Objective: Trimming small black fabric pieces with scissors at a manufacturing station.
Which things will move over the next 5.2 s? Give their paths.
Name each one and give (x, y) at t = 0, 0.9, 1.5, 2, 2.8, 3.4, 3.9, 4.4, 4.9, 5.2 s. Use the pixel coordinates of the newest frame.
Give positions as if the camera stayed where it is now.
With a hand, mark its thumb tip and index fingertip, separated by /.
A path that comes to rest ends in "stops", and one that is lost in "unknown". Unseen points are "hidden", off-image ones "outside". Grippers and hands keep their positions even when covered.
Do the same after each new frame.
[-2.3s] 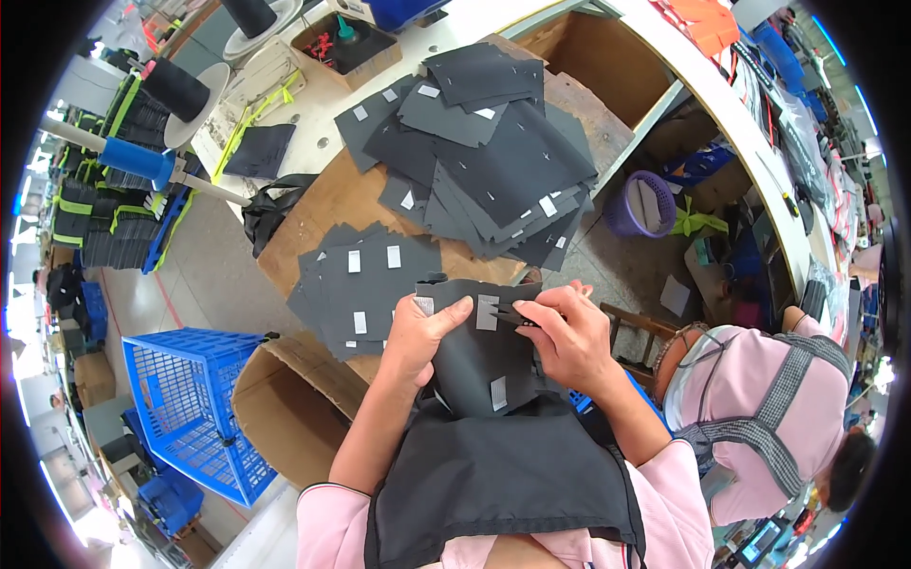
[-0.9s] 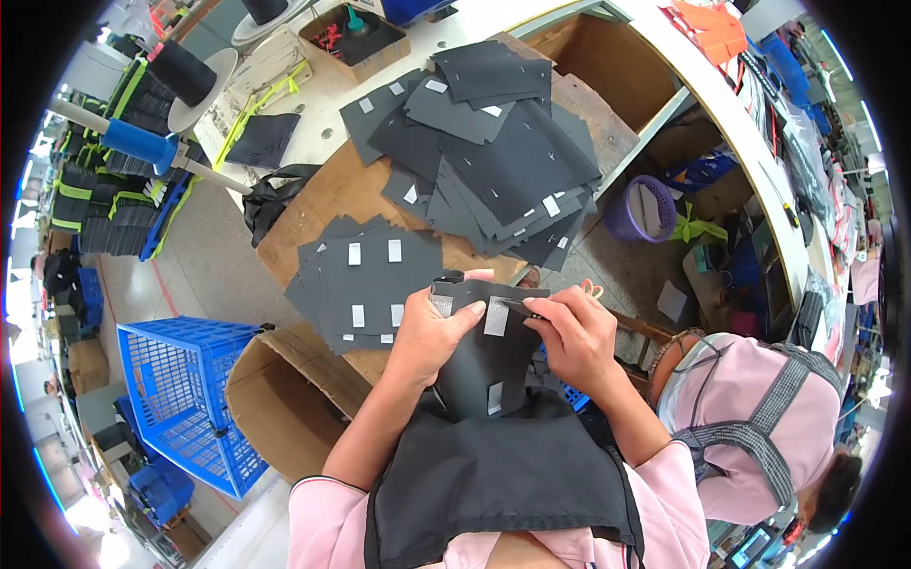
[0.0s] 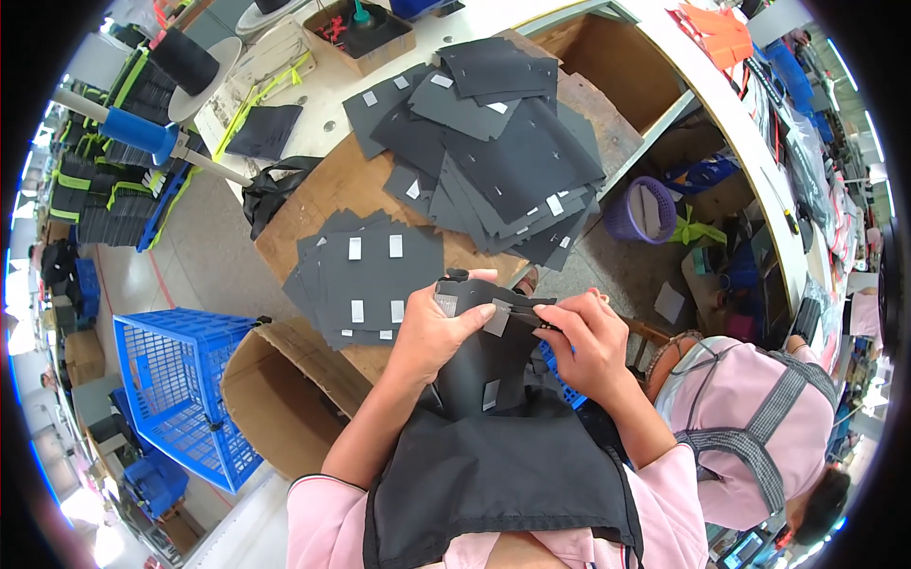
thread snips with orange cord: (527, 314) (526, 320) (530, 319) (530, 318) (574, 280) (566, 300) (523, 304) stops
black fabric piece with white tabs: (484, 349) (480, 345) (477, 347) (479, 346) (469, 253) (480, 333) (471, 336) stops
left hand: (495, 310)/(492, 276) (492, 312)/(494, 275) (489, 312)/(493, 276) (486, 312)/(489, 273) (379, 287)/(347, 249) (495, 312)/(494, 291) (489, 312)/(490, 288) (487, 316)/(490, 293) stops
right hand: (544, 329)/(544, 310) (540, 336)/(537, 316) (538, 330)/(538, 310) (526, 330)/(527, 309) (543, 289)/(552, 296) (553, 313)/(572, 283) (523, 314)/(531, 294) stops

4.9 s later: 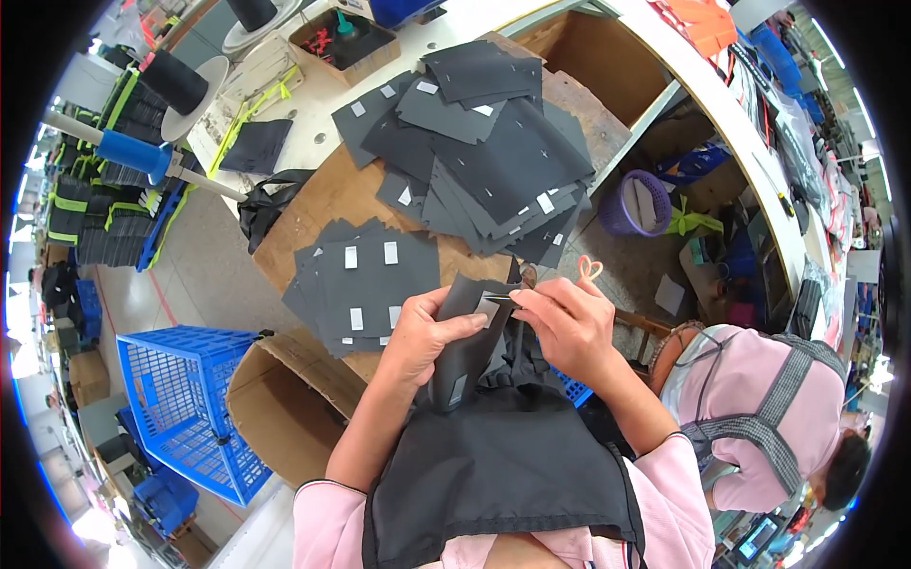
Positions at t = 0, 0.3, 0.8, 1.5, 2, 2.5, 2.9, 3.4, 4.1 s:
thread snips with orange cord: (512, 302) (517, 302) (536, 297) (497, 300) (559, 222) (522, 205) (557, 247) (573, 263) (485, 289)
black fabric piece with white tabs: (465, 341) (467, 340) (483, 335) (473, 332) (375, 279) stops
black fabric piece with white tabs: hidden hidden hidden hidden hidden hidden (485, 224) (477, 285) (441, 315)
left hand: (483, 319)/(486, 294) (484, 321)/(487, 296) (459, 286)/(468, 274) (465, 286)/(460, 268) (341, 264)/(299, 251) (428, 254)/(399, 217) (449, 236)/(443, 199) (471, 275)/(464, 256) (425, 275)/(437, 275)
right hand: (522, 312)/(522, 297) (523, 312)/(526, 294) (512, 316)/(527, 305) (508, 313)/(506, 291) (538, 230)/(554, 208) (522, 208)/(522, 199) (546, 246)/(547, 247) (569, 253)/(562, 248) (489, 300)/(490, 271)

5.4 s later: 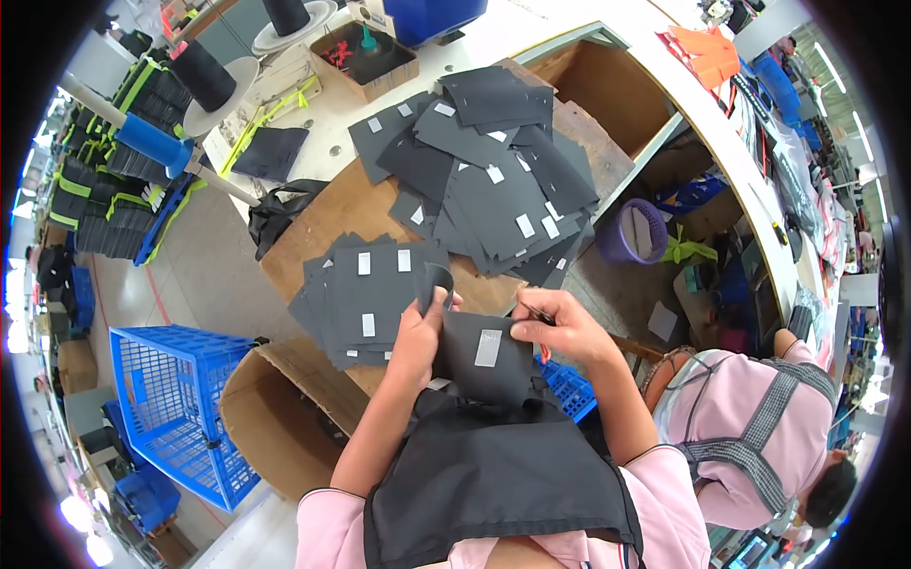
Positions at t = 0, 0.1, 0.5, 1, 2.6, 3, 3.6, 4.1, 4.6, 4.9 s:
thread snips with orange cord: (537, 314) (531, 297) (513, 325) (504, 323) (519, 330) (522, 330) (530, 291) (511, 315) (506, 318) (504, 320)
left hand: (441, 288)/(455, 297) (449, 299)/(465, 305) (462, 317)/(466, 307) (461, 325)/(466, 313) (491, 330)/(486, 314) (489, 333)/(483, 320) (452, 312)/(454, 302) (472, 313)/(465, 305) (479, 323)/(471, 314) (475, 325)/(469, 317)
right hand: (509, 338)/(522, 333) (507, 307)/(515, 298) (518, 337)/(522, 314) (509, 333)/(509, 313) (517, 342)/(526, 315) (518, 334)/(524, 317) (504, 307)/(509, 309) (508, 325)/(515, 302) (507, 328)/(511, 306) (507, 330)/(509, 308)

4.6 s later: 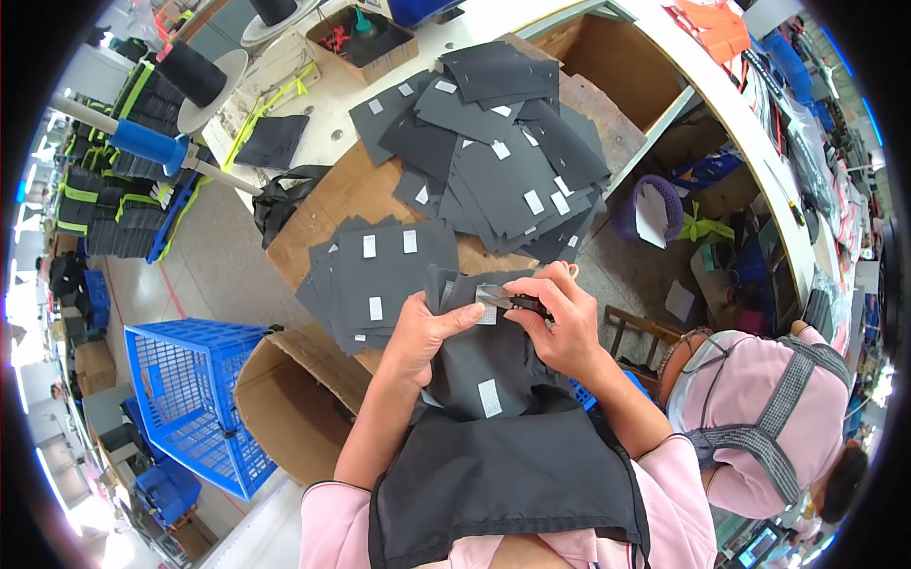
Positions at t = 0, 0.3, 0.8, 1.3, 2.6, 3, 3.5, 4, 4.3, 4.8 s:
thread snips with orange cord: (512, 299) (510, 301) (518, 311) (562, 246) (536, 289) (535, 312) (537, 313) (522, 322) (499, 310) (521, 297)
black fabric piece with white tabs: (477, 341) (475, 343) (468, 350) (383, 266) stops
black fabric piece with white tabs: (508, 179) (508, 179) (508, 179) (508, 179) (472, 352) (470, 353) (469, 364) (456, 340) (459, 332) (453, 281)
left hand: (483, 305)/(476, 295) (479, 307)/(475, 298) (479, 316)/(473, 301) (341, 279)/(301, 261) (498, 301)/(503, 298) (493, 297)/(496, 300) (486, 345)/(510, 303) (458, 307)/(464, 307) (455, 302)/(465, 300) (421, 278)/(428, 257)
right hand: (514, 309)/(517, 287) (514, 312)/(515, 289) (517, 321)/(515, 302) (550, 258)/(565, 235) (520, 296)/(522, 271) (541, 323)/(543, 302) (525, 326)/(533, 310) (515, 331)/(526, 305) (504, 324)/(502, 301) (511, 280)/(483, 287)

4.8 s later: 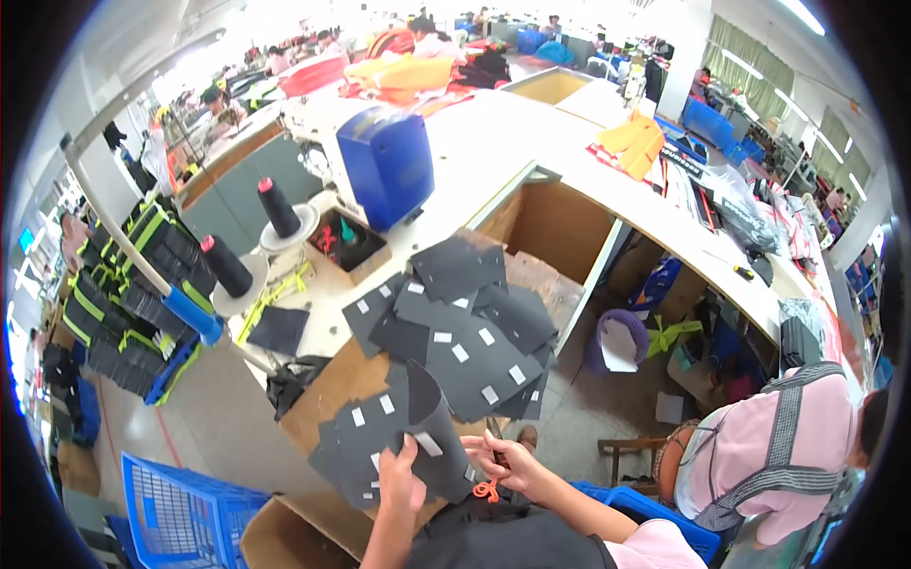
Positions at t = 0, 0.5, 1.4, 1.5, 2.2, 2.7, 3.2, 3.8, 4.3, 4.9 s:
thread snips with orange cord: (497, 444) (508, 387) (476, 450) (478, 448) (494, 436) (505, 437) (491, 444) (527, 382) (529, 432) (492, 438)
black fabric piece with white tabs: (438, 438) (441, 428) (438, 478) (437, 478) (443, 463) (458, 467) (459, 466) (380, 428) stops
black fabric piece with white tabs: (484, 367) (484, 367) (484, 367) (484, 367) (484, 367) (484, 367) (484, 367) (483, 361) (478, 461) (451, 466)
left hand: (412, 435)/(415, 421) (365, 466)/(370, 429) (443, 449)/(444, 449) (442, 449)/(443, 449) (444, 449)/(445, 448) (448, 453)/(449, 451) (448, 452)/(443, 447) (382, 442)/(342, 417) (473, 450)/(476, 421) (456, 442)/(458, 438)
right hand: (486, 432)/(465, 441) (484, 395)/(485, 392) (481, 455)/(479, 439) (480, 454)/(478, 440) (486, 449)/(470, 415) (489, 441)/(493, 420) (493, 450)/(490, 435) (511, 378)/(516, 386) (514, 456)/(529, 442) (493, 446)/(498, 428)

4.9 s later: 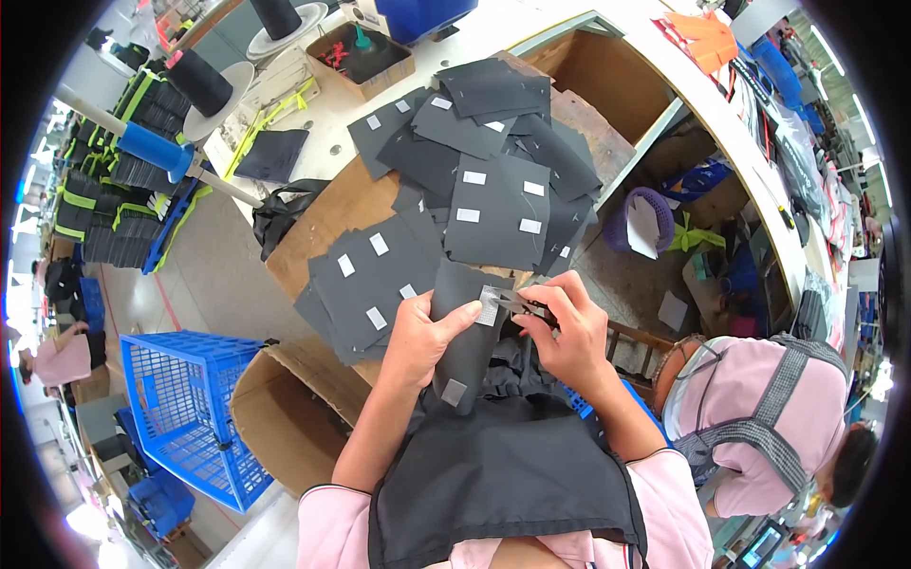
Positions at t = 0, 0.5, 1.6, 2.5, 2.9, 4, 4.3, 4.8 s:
thread snips with orange cord: (522, 304) (517, 304) (542, 307) (515, 313) (511, 312) (527, 321) (530, 339) (523, 296)
black fabric piece with white tabs: (467, 336) (465, 336) (486, 333) (482, 323) (482, 326) (446, 297) (450, 292) (488, 328)
left hand: (477, 303)/(478, 297) (479, 311)/(481, 307) (474, 303)/(475, 297) (477, 311)/(478, 306) (474, 319)/(475, 310) (429, 277)/(431, 264) (409, 279)/(415, 264) (502, 326)/(462, 247)
right hand: (521, 314)/(532, 293) (522, 313)/(525, 296) (526, 326)/(526, 311) (524, 327)/(523, 303) (529, 323)/(520, 306) (510, 330)/(495, 325) (518, 312)/(513, 324) (496, 302)/(498, 286)

